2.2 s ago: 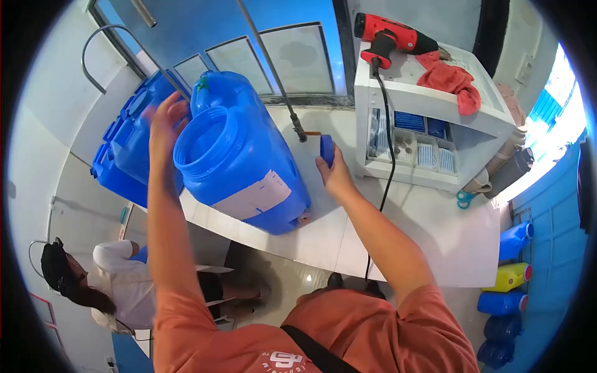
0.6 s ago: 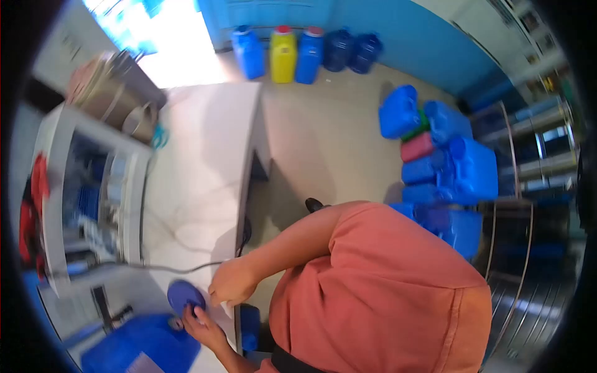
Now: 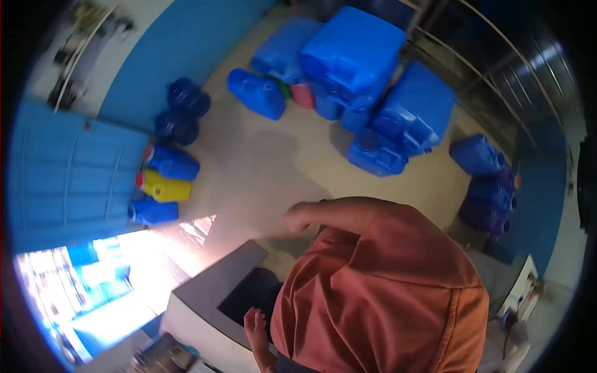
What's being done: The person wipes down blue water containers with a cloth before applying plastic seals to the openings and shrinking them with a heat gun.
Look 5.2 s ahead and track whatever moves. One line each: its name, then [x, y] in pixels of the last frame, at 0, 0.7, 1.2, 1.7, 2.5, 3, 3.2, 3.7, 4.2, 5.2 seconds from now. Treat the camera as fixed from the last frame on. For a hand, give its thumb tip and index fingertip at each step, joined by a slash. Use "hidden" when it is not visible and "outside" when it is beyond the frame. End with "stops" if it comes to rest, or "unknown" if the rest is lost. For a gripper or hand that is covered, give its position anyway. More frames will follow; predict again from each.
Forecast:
blue water container with blue lid: [413, 107] [413, 107] [413, 107] [419, 106] [464, 154] [427, 175] [427, 166] [423, 173] [423, 173] hidden
blue water container with green-tied handle: hidden hidden hidden hidden [417, 128] [417, 128] [417, 128] [417, 128] [453, 114] [199, 196]
orange-rimmed screw lid: hidden hidden hidden hidden [428, 112] [428, 112] [428, 112] [427, 111] [480, 94] [164, 224]
left hand: [257, 313]/[253, 308] [221, 174]/[221, 171] [226, 148]/[226, 145] [250, 167]/[247, 163] [271, 159]/[266, 154] [288, 158]/[286, 153] [287, 162]/[285, 158] [283, 174]/[279, 172] [277, 194]/[273, 188] [171, 220]/[154, 222]
right hand: [296, 229]/[293, 226] [388, 238]/[391, 241] [375, 191]/[381, 190] [407, 136]/[409, 135] [475, 157]/[482, 153] [436, 176]/[442, 178] [433, 170]/[437, 171] [416, 128]/[426, 134] [471, 120]/[476, 125] [183, 210]/[179, 199]

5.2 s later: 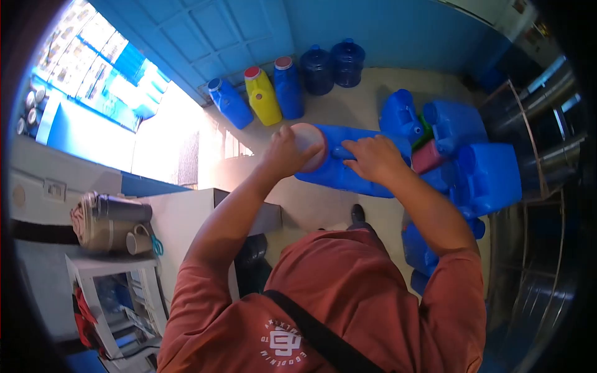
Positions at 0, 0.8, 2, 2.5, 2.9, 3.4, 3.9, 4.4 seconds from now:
blue water container with green-tied handle: [350, 160] [332, 133] [344, 125] [340, 118] stops
orange-rimmed screw lid: [307, 146] [259, 122] [208, 151] [214, 151] [211, 172] [209, 176] [217, 147] [274, 110]
translucent white inner lid: hidden [266, 101] [305, 114] [305, 114] [305, 114] [306, 116] [279, 115] [275, 105]
left hand: [316, 152]/[290, 132] [226, 121]/[262, 112] [215, 168]/[188, 163] [221, 157]/[190, 168] [217, 166]/[185, 184] [217, 169]/[183, 182] [224, 147]/[196, 164] [280, 107]/[276, 115]
right hand: [348, 163]/[353, 150] [321, 99]/[321, 93] [349, 114]/[356, 109] [335, 107]/[340, 101] [307, 119]/[312, 117] [305, 117]/[308, 119] [285, 112]/[284, 115] [276, 108]/[272, 105]

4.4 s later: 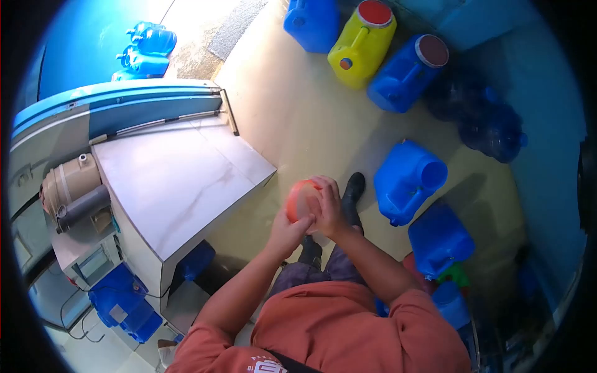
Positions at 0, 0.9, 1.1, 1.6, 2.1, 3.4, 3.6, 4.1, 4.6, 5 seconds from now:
blue water container with green-tied handle: [409, 182] [355, 256] [355, 286] [374, 277] [423, 280] [98, 342] [95, 337] [107, 336] [105, 335] [104, 330]
orange-rimmed screw lid: [303, 202] [135, 293] [139, 298] [145, 306] [145, 308] [142, 264] stops
translucent white inner lid: [309, 201] [135, 294] [139, 299] [146, 307] hidden [142, 262] stops
left hand: [312, 215]/[306, 196] [137, 297]/[131, 289] [140, 302]/[135, 294] [147, 311]/[140, 303] [150, 312]/[142, 306] [135, 291]/[126, 279] [129, 305]/[122, 294] [134, 317]/[128, 311] [127, 317]/[132, 310] [133, 318]/[133, 313]
right hand: [312, 196]/[313, 179] [374, 267]/[390, 253] [370, 272]/[377, 255] [386, 260]/[396, 256] [398, 242]/[405, 233] unknown

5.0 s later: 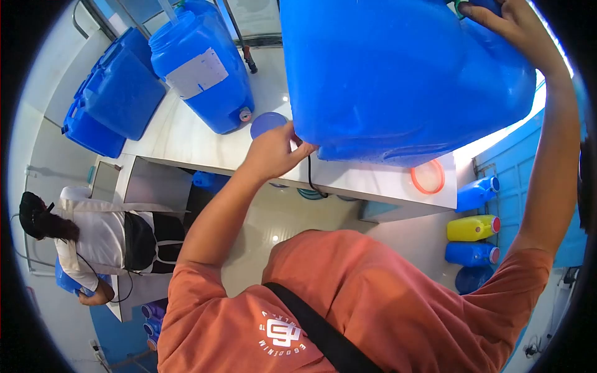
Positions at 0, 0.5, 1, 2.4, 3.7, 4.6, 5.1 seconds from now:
blue water container with green-tied handle: [403, 79] [353, 102] [337, 80] [359, 106] [359, 106] [359, 106] [433, 128]
orange-rimmed screw lid: [427, 176] [427, 176] [427, 176] [424, 171] [357, 52] [350, 60] [527, 136]
left hand: [314, 144]/[301, 137] [334, 211]/[328, 202] [340, 210]/[337, 191] [283, 111]/[230, 49] [362, 123]/[361, 49] [250, 74]/[276, 71] [343, 184]/[304, 105]
right hand: [462, 19]/outside [399, 28]/[385, 12] [398, 14]/outside [417, 181]/[431, 150] [405, 30]/[377, 20] [409, 4]/[382, 15] [474, 94]/[460, 65]

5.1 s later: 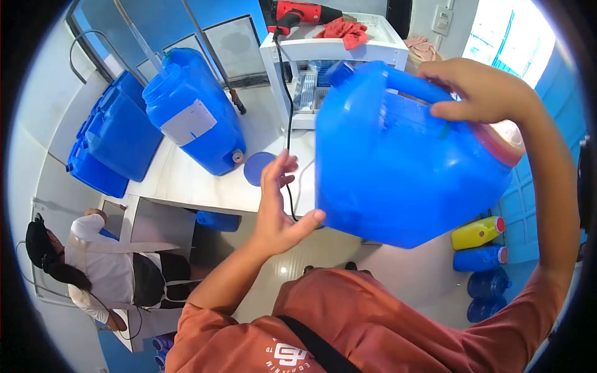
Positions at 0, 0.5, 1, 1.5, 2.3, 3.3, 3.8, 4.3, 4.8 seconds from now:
blue water container with green-tied handle: [406, 154] [440, 153] [441, 146] [450, 151] [450, 151] [450, 151] [445, 152] [434, 142] [434, 139]
orange-rimmed screw lid: [499, 142] [485, 73] [484, 71] [486, 77] [486, 77] [486, 77] [486, 75] [484, 75] [459, 60]
small blue plastic seal: hidden hidden hidden hidden hidden [350, 170] [498, 178] [494, 155] [484, 168]
left hand: [324, 219]/[282, 153] [391, 221]/[394, 172] [352, 117]/[350, 110] [347, 86]/[348, 83] [354, 76]/[351, 72] [340, 165]/[341, 153] [453, 150]/[478, 113] [457, 187]/[447, 93] [459, 194]/[465, 126]
right hand: [435, 117]/[423, 89] [475, 110]/[471, 102] [488, 112]/[475, 84] [447, 263]/[456, 250] [387, 346]/[391, 344] [357, 171]/[367, 168] [492, 192]/[496, 194] [498, 168]/[503, 168] [475, 176]/[493, 167]

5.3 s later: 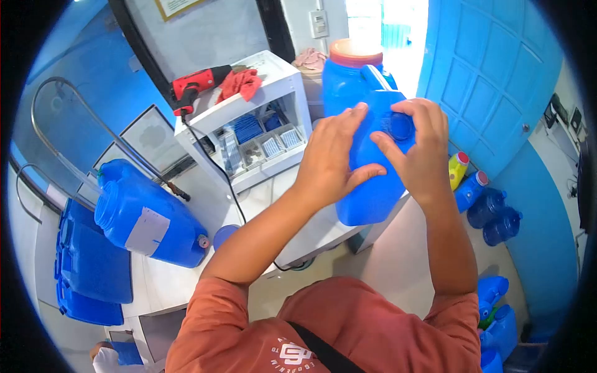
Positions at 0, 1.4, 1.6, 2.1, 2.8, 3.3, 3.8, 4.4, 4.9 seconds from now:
red and black heat gun: [196, 83] [195, 82] [192, 78] [142, 78] [500, 243] [481, 264] [476, 238] [491, 221] [473, 220]
left hand: [377, 172]/[356, 102] [197, 88]/[192, 99] [192, 87]/[190, 95] [184, 115]/[171, 104] [261, 93]/[244, 62] [240, 73]/[225, 61] [409, 160]/[401, 88] [387, 140]/[409, 84] [386, 142]/[433, 88]
right hand: [381, 140]/[397, 106] [374, 252]/[378, 249] [373, 255]/[376, 251] [349, 248]/[352, 226] [440, 274]/[487, 211] [447, 291]/[468, 267] [449, 262]/[461, 240] [473, 255]/[476, 228] [467, 250]/[460, 228]

